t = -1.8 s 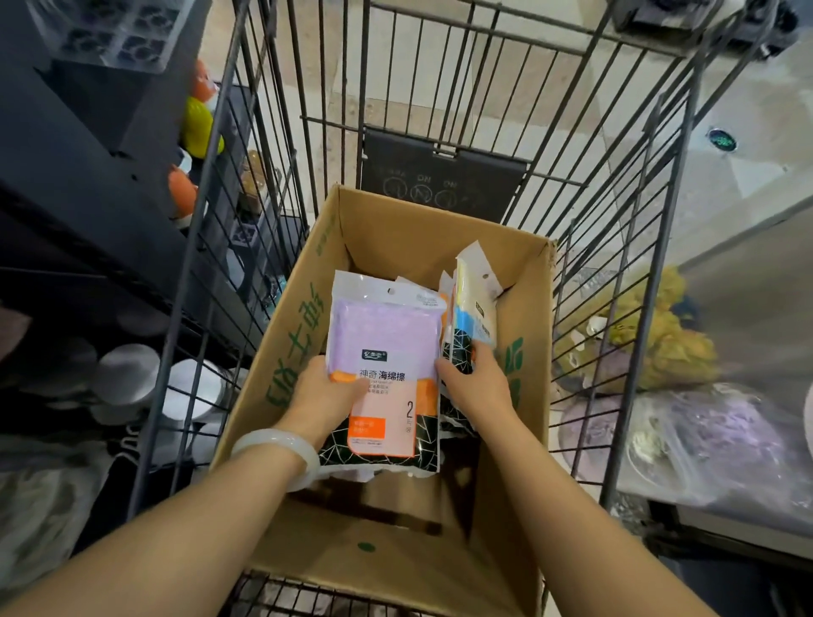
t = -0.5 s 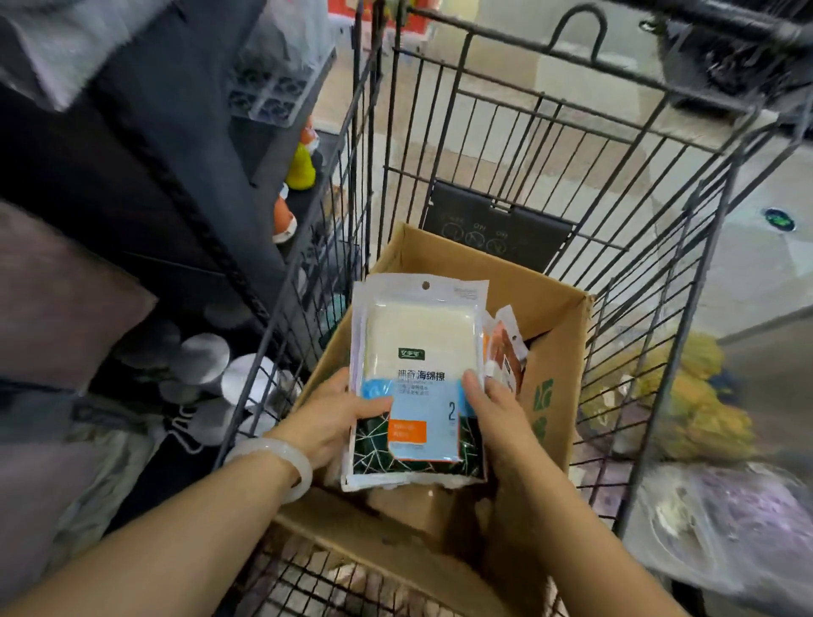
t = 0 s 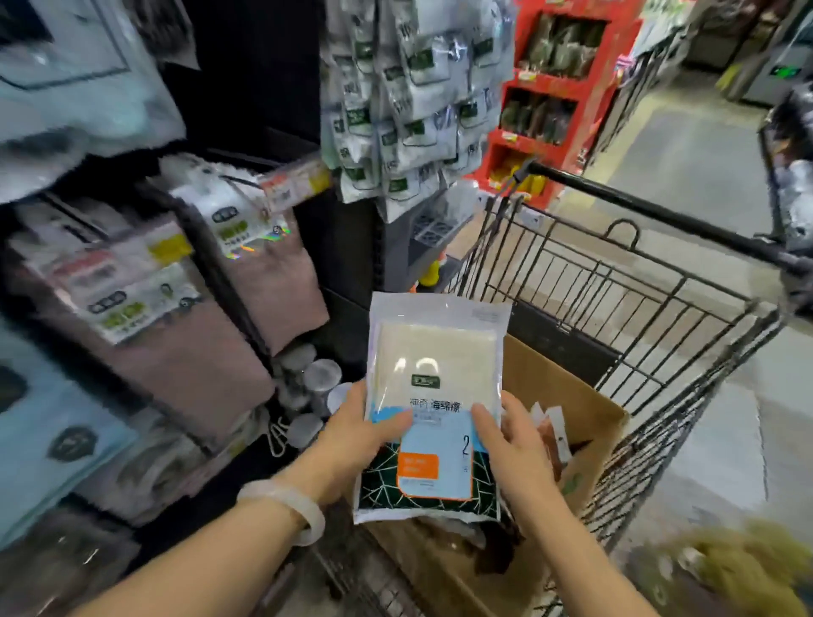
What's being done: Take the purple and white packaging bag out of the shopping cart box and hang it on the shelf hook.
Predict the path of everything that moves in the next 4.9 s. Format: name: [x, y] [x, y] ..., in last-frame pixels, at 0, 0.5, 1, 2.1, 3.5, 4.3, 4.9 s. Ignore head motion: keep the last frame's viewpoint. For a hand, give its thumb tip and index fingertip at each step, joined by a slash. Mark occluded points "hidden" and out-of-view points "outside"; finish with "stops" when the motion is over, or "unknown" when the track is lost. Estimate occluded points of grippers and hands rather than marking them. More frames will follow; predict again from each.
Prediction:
cream and blue sponge pack: [432, 407] outside hidden hidden hidden hidden hidden
right hand: [473, 406]/[470, 394] outside unknown

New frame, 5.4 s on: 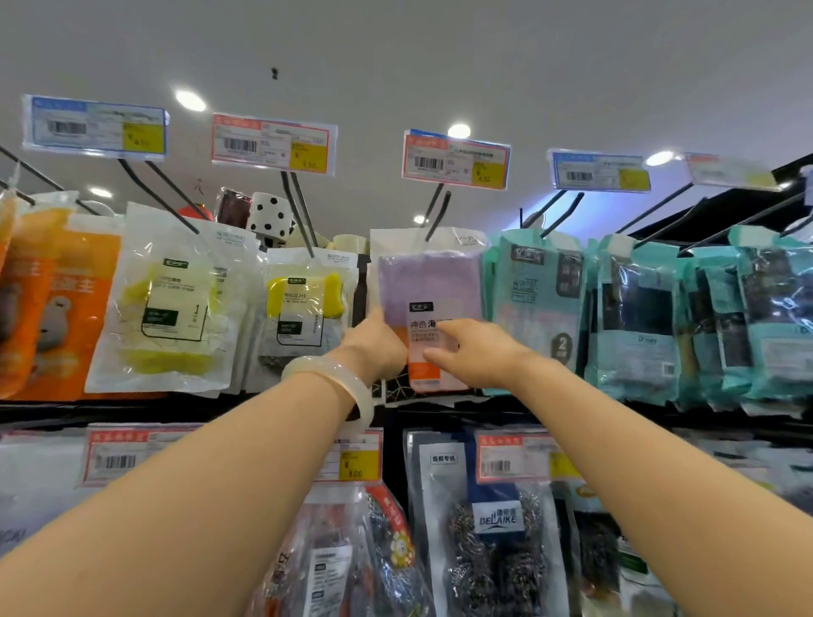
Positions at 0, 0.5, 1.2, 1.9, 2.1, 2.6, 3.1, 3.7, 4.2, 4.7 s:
left hand: [400, 353]/[393, 317] [535, 395]/[522, 312] outside unknown
right hand: [421, 350]/[433, 328] [543, 358]/[547, 317] unknown

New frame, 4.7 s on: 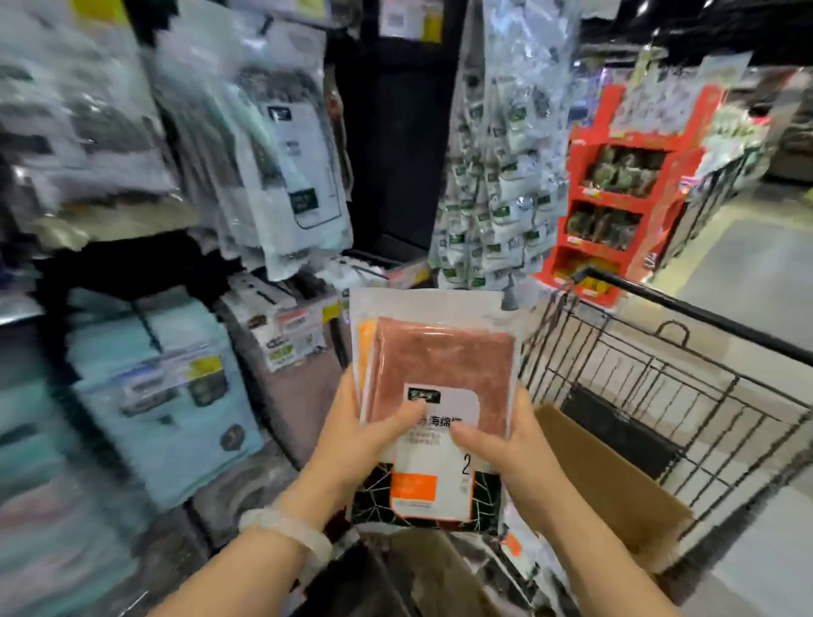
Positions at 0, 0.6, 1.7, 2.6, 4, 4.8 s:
brown and white sponge pack: [438, 410] outside hidden hidden hidden hidden

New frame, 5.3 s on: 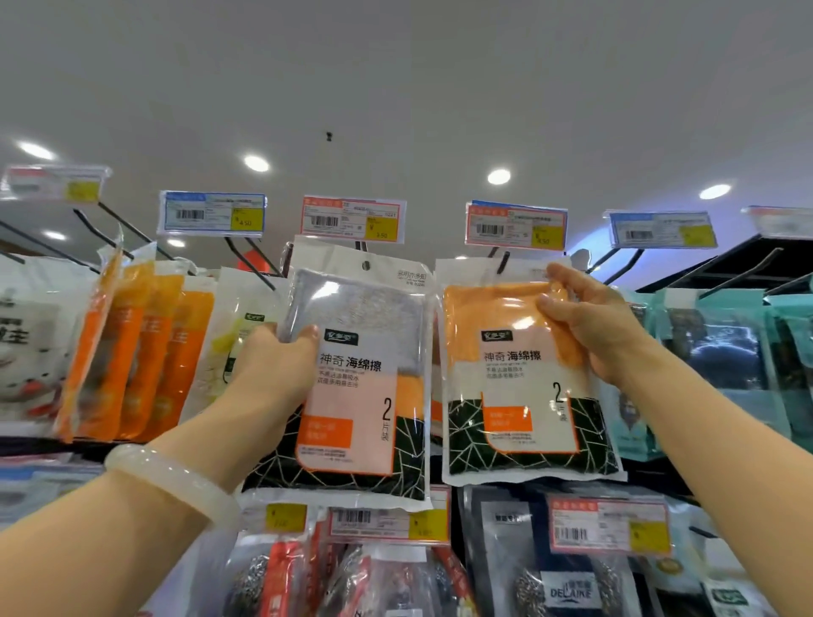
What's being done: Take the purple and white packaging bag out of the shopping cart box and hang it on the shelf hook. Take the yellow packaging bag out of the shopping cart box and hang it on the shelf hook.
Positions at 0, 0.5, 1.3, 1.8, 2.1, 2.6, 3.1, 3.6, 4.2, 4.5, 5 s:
gray and orange sponge pack: [356, 375] [412, 392] [503, 362] [491, 374] [485, 371] [475, 353] stops
left hand: [316, 319]/[309, 326] [369, 335]/[369, 336] [463, 339]/[449, 279] [474, 399]/[448, 309] [465, 408]/[438, 312] [669, 473]/[650, 360] unknown
right hand: [533, 298]/[543, 264] [521, 303]/[523, 295] [536, 305]/[543, 259] [496, 350]/[523, 280] [489, 356]/[510, 294] [634, 427]/[644, 370] unknown

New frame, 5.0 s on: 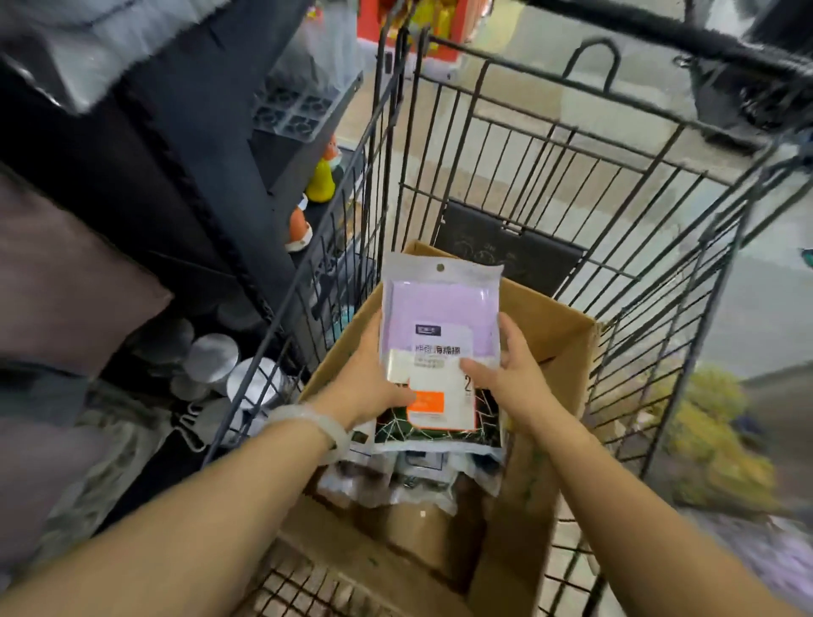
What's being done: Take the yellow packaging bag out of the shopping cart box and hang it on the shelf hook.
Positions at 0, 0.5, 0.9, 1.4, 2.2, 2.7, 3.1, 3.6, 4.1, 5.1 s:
purple and white sponge pack: [440, 356] [429, 454] hidden hidden hidden hidden hidden hidden hidden hidden
left hand: [424, 397]/[406, 307] [406, 567]/[213, 288] unknown
right hand: [458, 365]/[482, 319] [485, 486]/[559, 220] unknown

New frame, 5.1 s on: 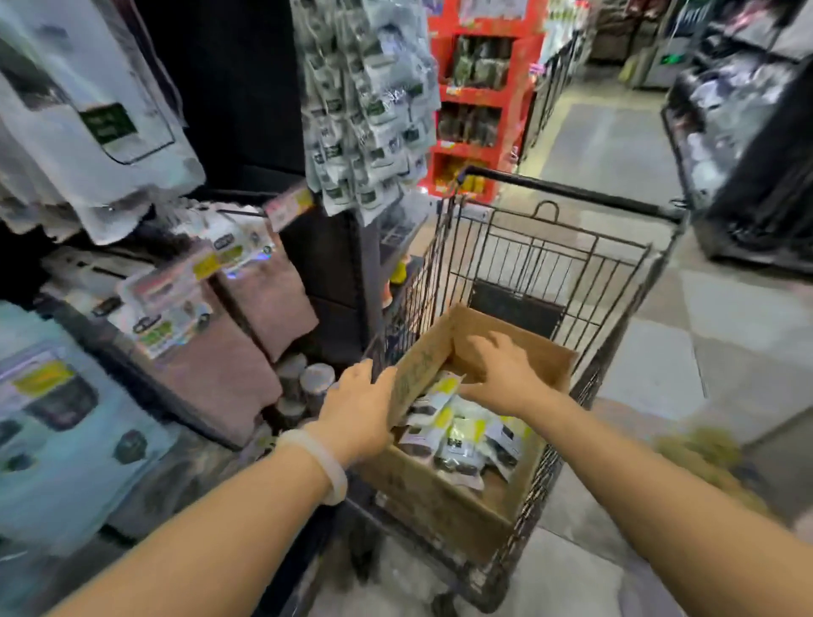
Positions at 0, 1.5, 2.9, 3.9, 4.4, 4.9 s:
bunch of yellow scourer packs: [433, 399] [449, 392] [467, 393] [50, 377] hidden hidden
left hand: [387, 427]/[393, 361] [438, 403]/[431, 399] [469, 382]/[466, 385] [83, 394]/outside unknown
right hand: [455, 385]/[468, 331] [448, 417]/[467, 414] [476, 389]/[498, 375] [112, 349]/[159, 226] unknown

